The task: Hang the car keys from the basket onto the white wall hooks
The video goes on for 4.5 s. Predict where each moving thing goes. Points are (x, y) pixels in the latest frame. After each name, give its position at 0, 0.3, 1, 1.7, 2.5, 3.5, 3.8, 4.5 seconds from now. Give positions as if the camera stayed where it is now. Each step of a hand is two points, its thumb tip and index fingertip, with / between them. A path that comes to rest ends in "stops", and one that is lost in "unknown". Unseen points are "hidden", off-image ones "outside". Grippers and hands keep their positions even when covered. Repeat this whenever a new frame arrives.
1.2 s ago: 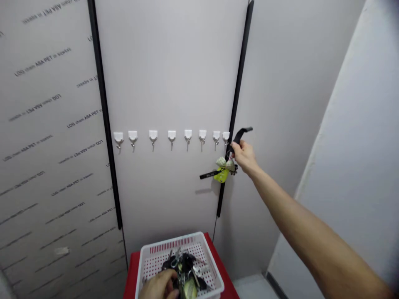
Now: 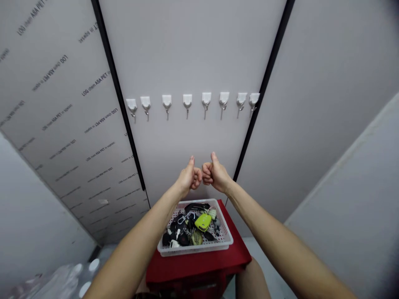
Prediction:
black lanyard keys with neon green tag: (203, 220) (203, 220) (203, 218) (249, 168) (255, 161) (241, 161) stops
black car key with silver clip: hidden hidden hidden hidden hidden hidden (194, 214) (227, 150)
left hand: (191, 157)/(199, 178) (190, 164)/(197, 187) (192, 196)/(197, 196) (251, 147)/(252, 146) (259, 139)/(258, 144) (187, 222)/(189, 216) (191, 213)/(193, 213) (228, 159)/(230, 153)
right hand: (213, 152)/(210, 172) (207, 159)/(207, 180) (198, 204)/(195, 201) (258, 117)/(256, 122) (260, 113)/(257, 120) (204, 224)/(202, 222) (199, 214)/(194, 207) (234, 142)/(232, 142)

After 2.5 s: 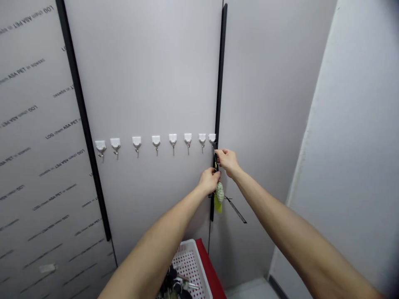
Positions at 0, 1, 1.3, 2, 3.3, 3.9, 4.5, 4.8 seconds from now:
black lanyard keys with neon green tag: (219, 194) (209, 194) stops
black car key with silver clip: hidden hidden (164, 267) (194, 184) (196, 167) stops
bunch of black-headed keys on large ring: hidden hidden hidden hidden hidden (173, 264) (184, 165) (186, 157)
left hand: (218, 173)/(220, 176) (156, 281)/(160, 271) (160, 268)/(164, 267) (191, 196)/(193, 189) (159, 288)/(163, 277) (166, 269)/(172, 263) (183, 175)/(180, 161) (187, 166)/(183, 153)
right hand: (215, 151)/(214, 157) (177, 280)/(175, 278) (170, 266)/(165, 256) (195, 179)/(194, 178) (180, 287)/(177, 286) (171, 255)/(170, 262) (189, 156)/(189, 155) (189, 149)/(189, 148)

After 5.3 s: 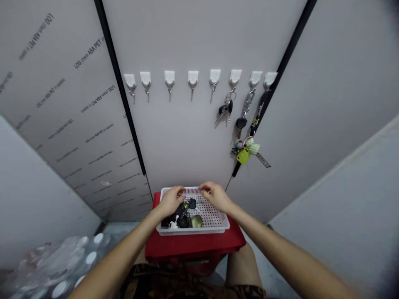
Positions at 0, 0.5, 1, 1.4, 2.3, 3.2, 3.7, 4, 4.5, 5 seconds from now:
small black-headed key on ring: hidden hidden (193, 180) (211, 107) (211, 102) stops
key bunch with brass fob: (196, 221) (196, 221) (196, 221) (196, 221) (196, 221) (190, 197) (190, 186) (192, 157) (194, 109) (192, 119)
left hand: (183, 197)/(186, 190) (182, 210)/(185, 204) (194, 183)/(198, 183) (209, 112)/(217, 114) (185, 216)/(189, 211) (189, 190)/(190, 189) (193, 168)/(193, 161) (187, 135)/(185, 132) (188, 111)/(191, 97) (175, 183)/(179, 178)
right hand: (204, 191)/(199, 190) (192, 205)/(190, 207) (198, 176)/(196, 177) (218, 95)/(215, 101) (205, 220)/(200, 216) (195, 190)/(194, 192) (194, 174)/(195, 177) (196, 134)/(197, 137) (196, 89)/(196, 89) (188, 174)/(183, 169)

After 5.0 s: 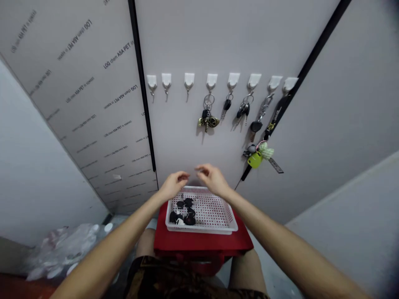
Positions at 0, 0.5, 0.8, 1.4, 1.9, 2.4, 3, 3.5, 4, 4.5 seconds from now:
pair of black-headed keys: (185, 203) (184, 204) (189, 194) (190, 120) (184, 105) stops
large black car key on ring: (190, 218) (190, 218) (190, 218) (190, 218) (190, 218) (190, 216) (193, 207) (171, 147) (160, 101) (165, 109)
left hand: (187, 180)/(190, 176) (183, 206)/(182, 206) (187, 194)/(188, 187) (188, 117)/(190, 116) (186, 102)/(187, 103) (183, 205)/(186, 201) (191, 201)/(192, 188) (173, 148)/(175, 146) (163, 101)/(165, 100) (171, 166)/(173, 162)
right hand: (200, 173)/(195, 167) (187, 205)/(185, 205) (191, 188)/(191, 191) (193, 110)/(194, 108) (191, 93)/(188, 89) (193, 221)/(187, 213) (194, 197)/(192, 199) (178, 138)/(178, 137) (169, 89)/(164, 88) (179, 180)/(174, 179)

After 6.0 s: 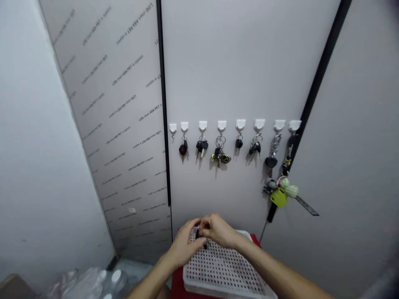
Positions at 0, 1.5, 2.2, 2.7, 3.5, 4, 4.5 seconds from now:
pair of black-headed keys: (201, 146) (201, 146) (201, 146) (202, 146) (201, 145) (203, 133) (202, 128)
large black car key on ring: (183, 149) (183, 149) (183, 149) (184, 148) (187, 142) (187, 127) (203, 173)
black and silver key set: (201, 236) (172, 146) (172, 146) (173, 143) (176, 136) (178, 116) (197, 160)
left hand: (202, 241)/(201, 221) (182, 182)/(178, 173) (227, 162)/(201, 130) (184, 153)/(178, 142) (177, 138)/(177, 137) (178, 118)/(180, 117) (201, 163)/(204, 161)
right hand: (203, 233)/(201, 238) (201, 184)/(199, 167) (224, 160)/(243, 126) (203, 151)/(210, 139) (202, 144)/(202, 144) (205, 129)/(204, 125) (208, 122)/(203, 123)

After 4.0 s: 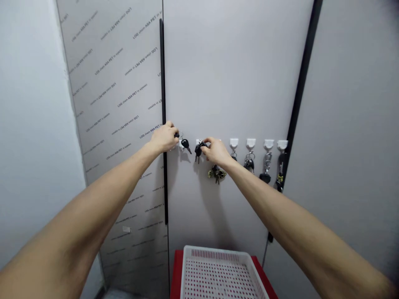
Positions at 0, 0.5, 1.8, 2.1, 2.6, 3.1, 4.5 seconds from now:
bunch of black-headed keys on large ring: (249, 164) (249, 164) (249, 164) (249, 164) (249, 164) (249, 164) (258, 151)
small black-headed key on ring: (234, 155) (234, 155) (234, 155) (237, 161) (238, 141) (233, 265) hidden
key bunch with brass fob: (216, 173) (216, 173) (216, 173) (219, 171) (219, 150) (219, 150) (225, 286)
pair of black-headed keys: (199, 149) (199, 145) (224, 279) hidden hidden hidden hidden
large black car key on ring: (185, 145) (201, 189) (203, 279) hidden hidden hidden hidden
black and silver key set: (176, 135) (194, 177) hidden hidden hidden hidden hidden
left hand: (177, 137)/(179, 136) (198, 180)/(201, 178) (202, 274)/(207, 263) (223, 176)/(208, 165) (216, 148)/(217, 147) (220, 146)/(220, 151) (214, 298)/(218, 288)
right hand: (201, 147)/(201, 144) (204, 141)/(200, 141) (229, 261)/(226, 267) (236, 166)/(239, 160) (241, 147)/(238, 150) (243, 269)/(239, 273) (260, 151)/(253, 149)

